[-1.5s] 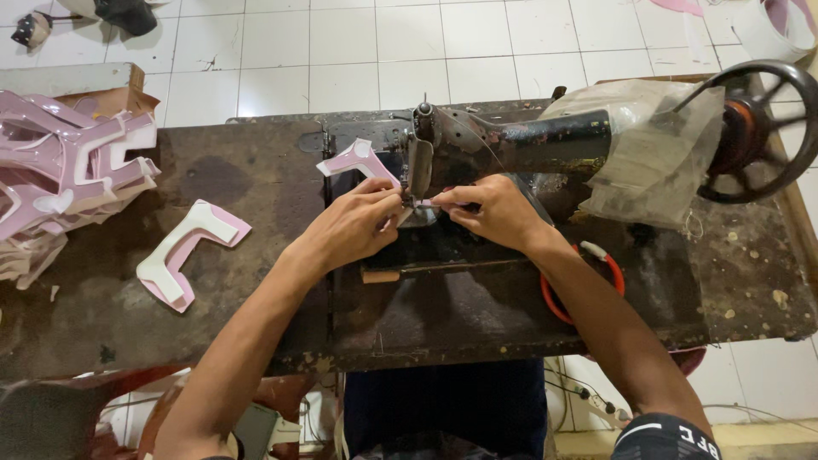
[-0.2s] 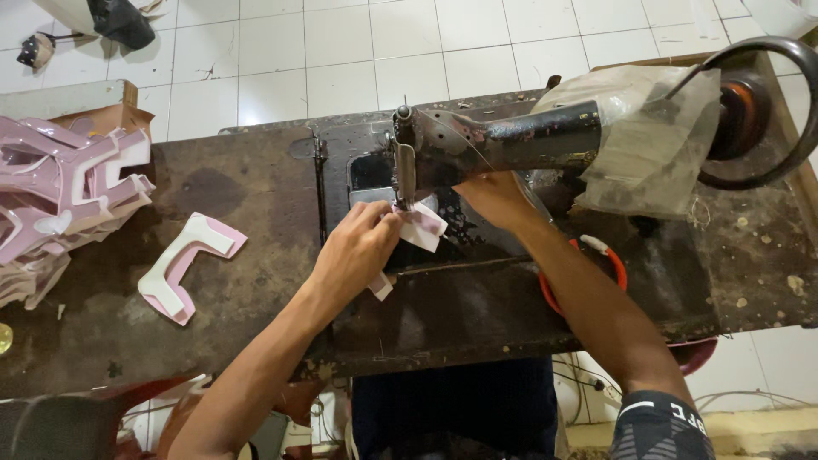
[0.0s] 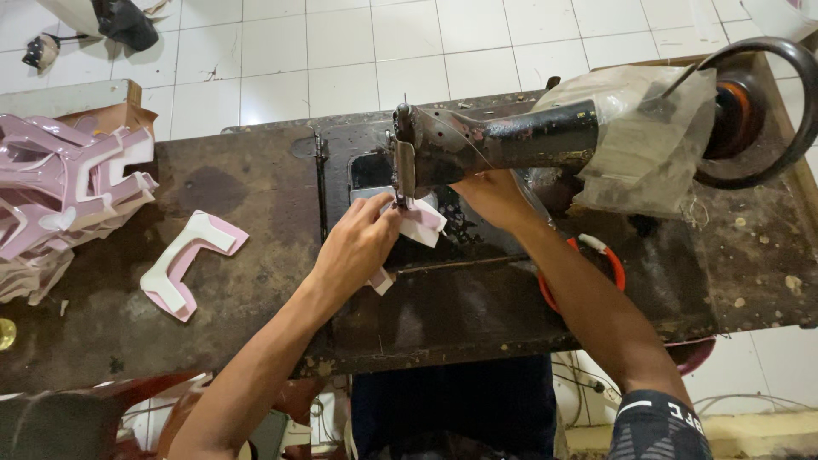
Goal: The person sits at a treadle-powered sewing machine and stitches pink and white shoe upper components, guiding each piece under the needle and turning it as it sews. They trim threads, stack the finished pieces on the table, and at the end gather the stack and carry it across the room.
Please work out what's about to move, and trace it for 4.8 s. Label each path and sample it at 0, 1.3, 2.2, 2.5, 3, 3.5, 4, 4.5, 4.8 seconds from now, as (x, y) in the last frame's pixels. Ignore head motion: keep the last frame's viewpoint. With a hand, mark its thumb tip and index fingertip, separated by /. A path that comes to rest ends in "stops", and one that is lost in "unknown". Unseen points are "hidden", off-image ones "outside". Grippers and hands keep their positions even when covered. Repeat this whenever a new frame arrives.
pink and white shoe upper with strap: (406, 230) (429, 230) (440, 229) (441, 226) (427, 203) (407, 213) (403, 207) (396, 180) (392, 166)
left hand: (392, 224)/(394, 213) (414, 239)/(417, 229) (387, 209)/(387, 204) (387, 210)/(388, 205) (400, 222)/(388, 222) (399, 227)/(395, 189) (405, 242)/(392, 190) (405, 234)/(393, 190) (400, 226)/(392, 189)
right hand: (445, 174)/(444, 166) (444, 171)/(442, 173) (446, 176)/(445, 174) (443, 174)/(441, 170) (445, 172)/(443, 162) (438, 214)/(431, 207) (436, 231)/(420, 217) (437, 229)/(420, 215) (439, 204)/(433, 194)

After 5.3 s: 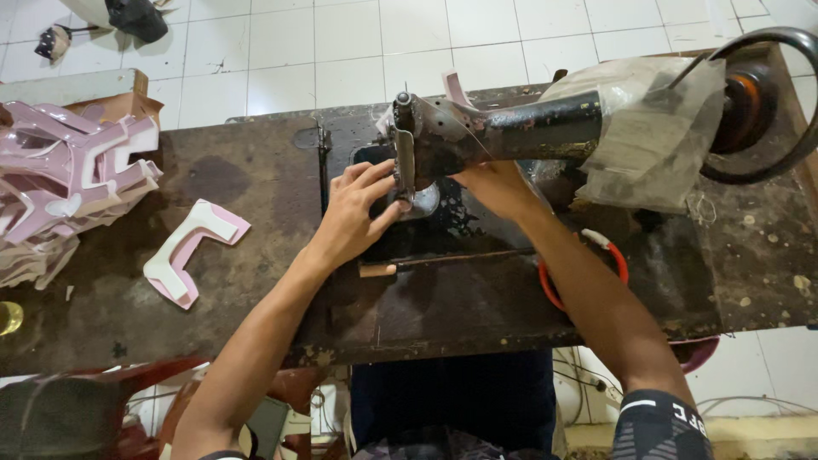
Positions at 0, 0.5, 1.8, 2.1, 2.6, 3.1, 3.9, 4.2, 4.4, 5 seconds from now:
pink and white shoe upper with strap: (399, 141) (382, 137) (336, 263) (360, 271) (403, 260) (406, 244) (403, 231) (407, 223) (396, 222) (381, 205)
left hand: (400, 207)/(398, 178) (401, 208)/(398, 182) (419, 244)/(394, 213) (410, 254)/(401, 228) (406, 259)/(407, 237) (403, 233)/(397, 200) (399, 213)/(392, 192) (401, 204)/(393, 183) (428, 231)/(393, 203) (412, 225)/(391, 195)
right hand: (452, 169)/(448, 161) (445, 173)/(444, 171) (449, 174)/(446, 180) (452, 179)/(448, 181) (437, 223)/(420, 210) stops

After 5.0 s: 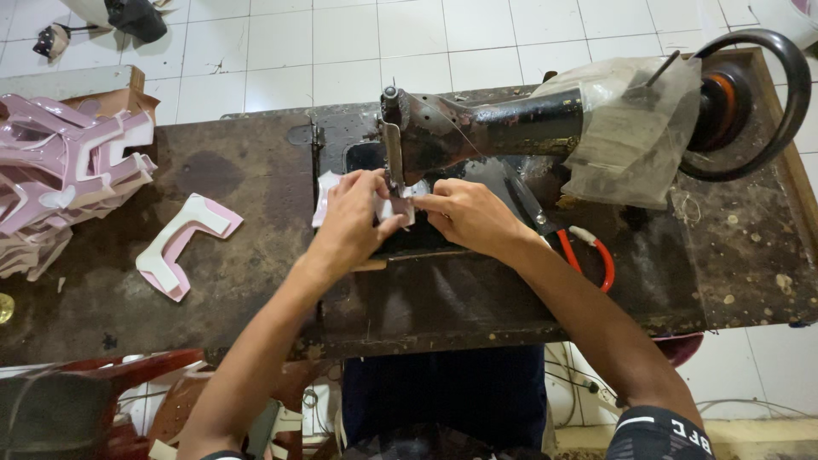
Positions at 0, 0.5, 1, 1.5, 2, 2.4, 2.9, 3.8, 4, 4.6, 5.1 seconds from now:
pink and white shoe upper with strap: (373, 202) (348, 164) (351, 155) (367, 149) stops
pile of pink shoe uppers: (67, 176) (67, 176) (67, 176) (67, 176) (67, 176) (67, 176) (67, 176) (67, 176) (67, 176) (54, 161) (118, 180)
left hand: (404, 222)/(383, 192) (384, 203)/(387, 159) (387, 195)/(375, 172) (496, 273)/(508, 266) (638, 254)/(664, 212) (637, 258)/(645, 224) (484, 274)/(490, 248) (329, 290)/(287, 257) (332, 290)/(291, 258) (33, 188)/outside (110, 209)/(57, 207)
right hand: (430, 216)/(412, 202) (559, 192)/(549, 179) (750, 66)/(777, 40) (697, 213)/(706, 192) (655, 238)/(663, 209) (660, 240)/(662, 210) (704, 215)/(707, 194) (362, 296)/(363, 258) (371, 291)/(372, 256) (247, 240)/(224, 184) (166, 234)/(155, 192)

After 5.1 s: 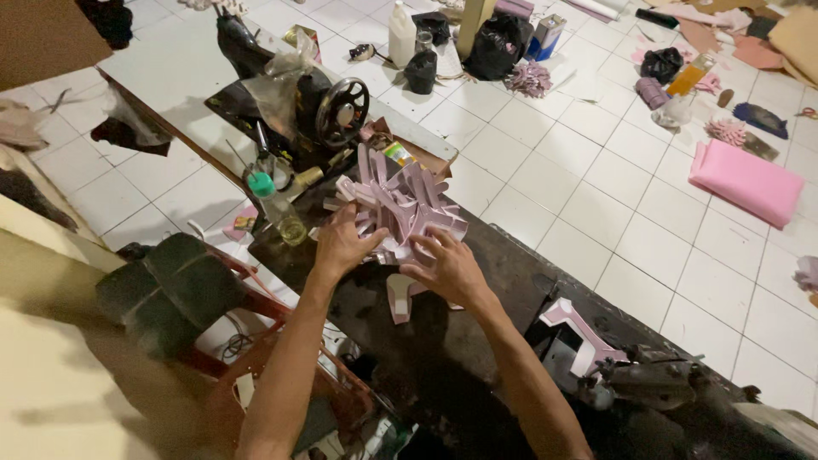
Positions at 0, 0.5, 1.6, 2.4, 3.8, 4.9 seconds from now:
U-shaped white and pink shoe piece: (417, 289) (432, 339) (453, 391) stops
pile of pink shoe uppers: (396, 211) (410, 238) (401, 237) stops
small bunch of pink shoe uppers: hidden hidden (504, 256) (474, 264) (511, 297) (490, 304)
left hand: (387, 230)/(358, 203) (400, 256)/(368, 222) (416, 254)/(407, 254) (461, 280)/(450, 272) (481, 303)/(487, 298) (477, 309)/(473, 305)
right hand: (404, 272)/(415, 239) (426, 377)/(428, 347) (503, 282)/(505, 280) (468, 294)/(485, 280) (510, 318)/(533, 305) (492, 337)/(510, 317)

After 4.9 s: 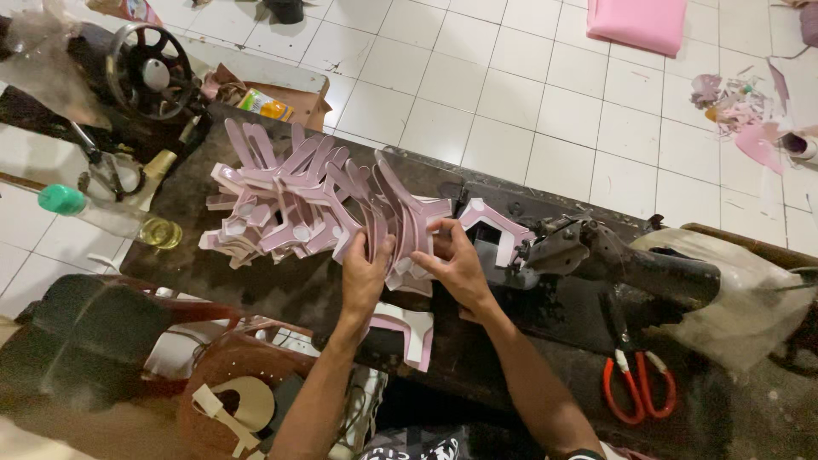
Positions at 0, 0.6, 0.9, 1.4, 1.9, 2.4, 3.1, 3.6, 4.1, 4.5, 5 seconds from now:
pile of pink shoe uppers: (281, 195) (281, 195) (281, 195) (248, 188) (236, 191) (232, 198) (227, 191) (238, 195) stops
small bunch of pink shoe uppers: (403, 226) (408, 231) (404, 223) (384, 240) stops
thick bunch of pink shoe uppers: hidden hidden hidden (318, 188) (312, 171) (318, 170) (325, 188) (337, 211) (354, 219) (387, 215) (426, 198)
left hand: (390, 236)/(388, 233) (399, 240)/(398, 228) (346, 236)/(332, 220) (284, 208)/(251, 197) (279, 217)/(256, 219) (278, 221)/(257, 224) (256, 226)/(275, 241) (346, 260)/(345, 250) (350, 266)/(344, 256) (383, 263)/(377, 268) (379, 267)/(366, 247)
right hand: (415, 257)/(428, 231) (409, 259)/(430, 225) (430, 238)/(450, 209) (322, 215)/(338, 194) (303, 208)/(332, 185) (303, 199)/(328, 176) (325, 213)/(321, 206) (359, 244)/(358, 237) (381, 240)/(376, 241) (397, 253)/(384, 246) (412, 221)/(456, 180)

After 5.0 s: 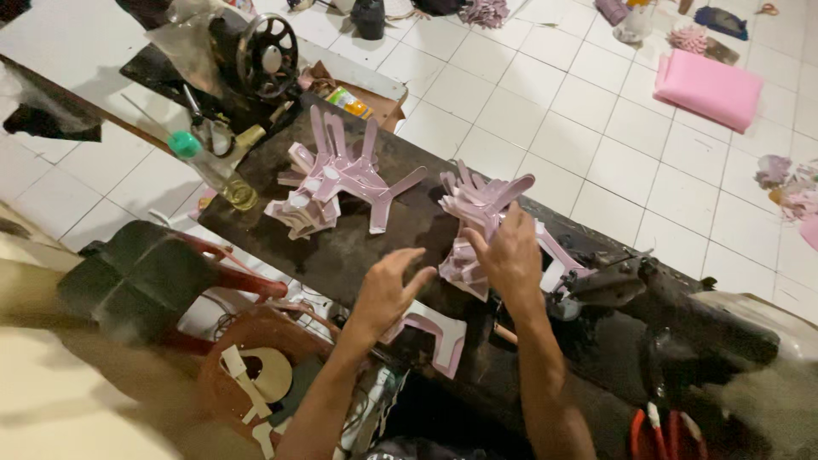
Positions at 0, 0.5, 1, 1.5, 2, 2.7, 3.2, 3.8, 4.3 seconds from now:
pile of pink shoe uppers: (335, 176) (332, 172) (345, 178) (349, 176) (357, 188) (394, 194) (399, 195) (362, 191) (367, 195)
left hand: (429, 271)/(419, 250) (348, 199)/(337, 177) (346, 193)/(322, 180) (346, 199)/(342, 191) (379, 212)/(377, 219) (317, 175)/(303, 195) (318, 171)/(293, 182) (332, 190)/(319, 199) (383, 211)/(357, 204)
right hand: (466, 236)/(515, 205) (360, 199)/(356, 200) (362, 188)/(363, 188) (368, 206)/(387, 197) (374, 231)/(383, 215) (379, 228)/(379, 234) (381, 229)/(377, 230) (350, 222)/(371, 227) (362, 243)/(383, 228)

